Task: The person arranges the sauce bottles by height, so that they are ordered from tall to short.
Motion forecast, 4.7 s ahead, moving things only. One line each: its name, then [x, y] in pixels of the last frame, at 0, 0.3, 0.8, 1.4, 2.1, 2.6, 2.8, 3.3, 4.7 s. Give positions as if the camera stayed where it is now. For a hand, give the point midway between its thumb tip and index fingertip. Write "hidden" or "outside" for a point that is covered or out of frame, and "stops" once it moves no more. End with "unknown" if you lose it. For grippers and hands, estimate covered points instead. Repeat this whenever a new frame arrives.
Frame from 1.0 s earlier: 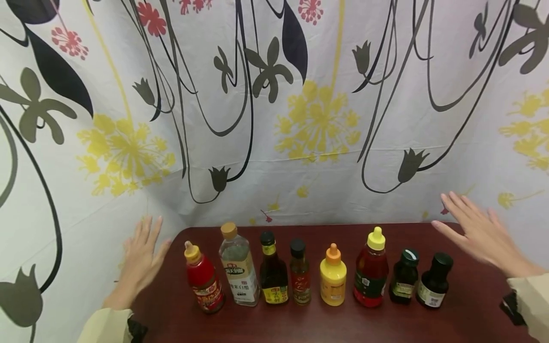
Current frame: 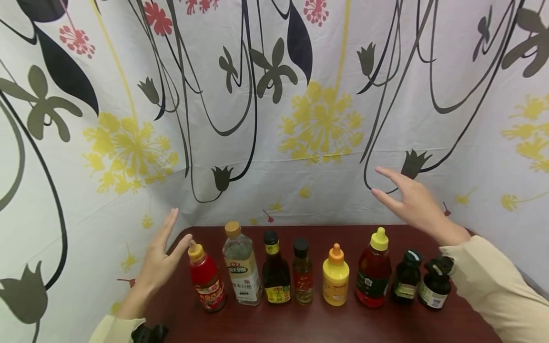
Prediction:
clear vinegar bottle with tan cap: [242, 266] [242, 266] [242, 266] [242, 266] [241, 265] [242, 266] [242, 265] [242, 266] [255, 224]
left hand: [189, 223] [193, 230] [191, 239] [202, 245] [204, 253] stops
right hand: [378, 180] [344, 182] [290, 198] [247, 216] [230, 234] [233, 235] [232, 235] [231, 235] [246, 196]

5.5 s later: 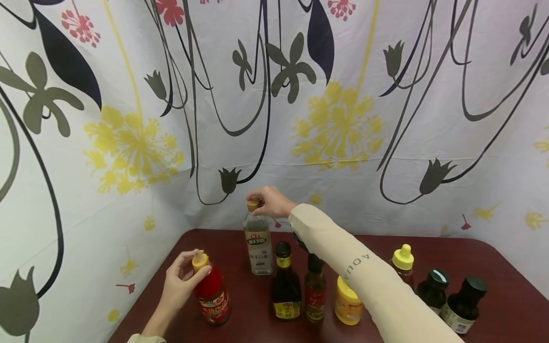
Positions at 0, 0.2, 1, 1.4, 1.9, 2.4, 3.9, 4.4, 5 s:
clear vinegar bottle with tan cap: [258, 239] [259, 239] [267, 224] stops
red ketchup bottle with orange-yellow nozzle: [212, 291] [212, 291] [212, 290] [213, 289] [213, 290] [213, 290] [241, 269] [260, 259] [269, 260]
large dark red squeeze bottle with green label: [401, 267] [401, 267] [401, 267] [401, 267] [401, 267] [401, 267] [402, 293] stops
left hand: [210, 261] [210, 261] [210, 261] [211, 260] [210, 259] [209, 259] [246, 237] [263, 226] [283, 224]
right hand: [253, 207] [255, 207] [265, 195] [284, 193] [342, 205] [398, 233] [404, 257] stops

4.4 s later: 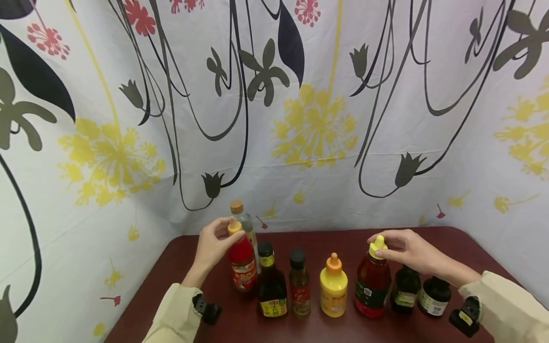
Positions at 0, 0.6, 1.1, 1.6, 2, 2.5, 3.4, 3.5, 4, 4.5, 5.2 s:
red ketchup bottle with orange-yellow nozzle: [242, 259] [251, 259] [259, 251] [275, 244] [275, 243] [276, 242] [273, 239] stops
left hand: [245, 228] [264, 224] [272, 222] [278, 218] [279, 217] [280, 214] [277, 208] [278, 207] [277, 202] [283, 227] [279, 248]

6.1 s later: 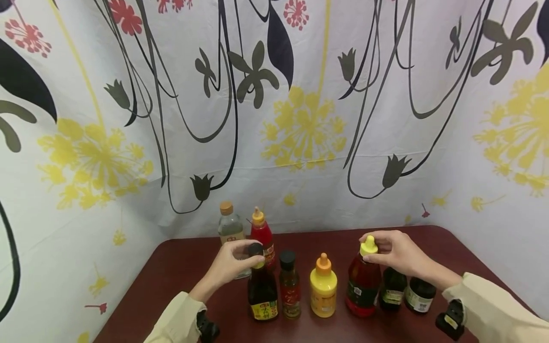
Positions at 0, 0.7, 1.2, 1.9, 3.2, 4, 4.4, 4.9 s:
large dark red squeeze bottle with green label: [364, 279] [355, 245] [321, 224] [293, 233] [290, 237] [295, 239] stops
right hand: [366, 251] [354, 214] [318, 200] [291, 211] [292, 213] [318, 194] [356, 196] [417, 232]

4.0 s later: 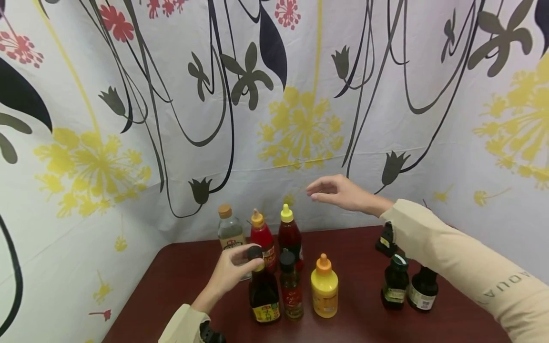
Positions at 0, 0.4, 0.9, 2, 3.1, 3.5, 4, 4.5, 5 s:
dark sauce bottle with yellow label: [263, 289] [263, 289] [263, 289] [264, 289] [273, 256] [286, 246] [303, 254] [316, 246] [317, 244]
left hand: [266, 254] [265, 254] [266, 254] [265, 251] [281, 221] [296, 220] [311, 221] [324, 216] [324, 214]
right hand: [315, 195] [353, 196] [416, 230] [428, 261] stops

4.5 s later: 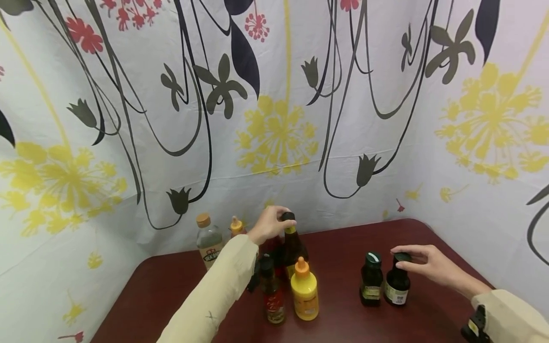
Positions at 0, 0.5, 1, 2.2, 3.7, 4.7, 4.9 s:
slim sauce bottle with red label: [272, 292] [272, 292] [272, 292] [272, 292] [272, 292] [269, 288] [269, 279]
left hand: [300, 219] [301, 217] [300, 218] [302, 216] [281, 250] [274, 261] [275, 250]

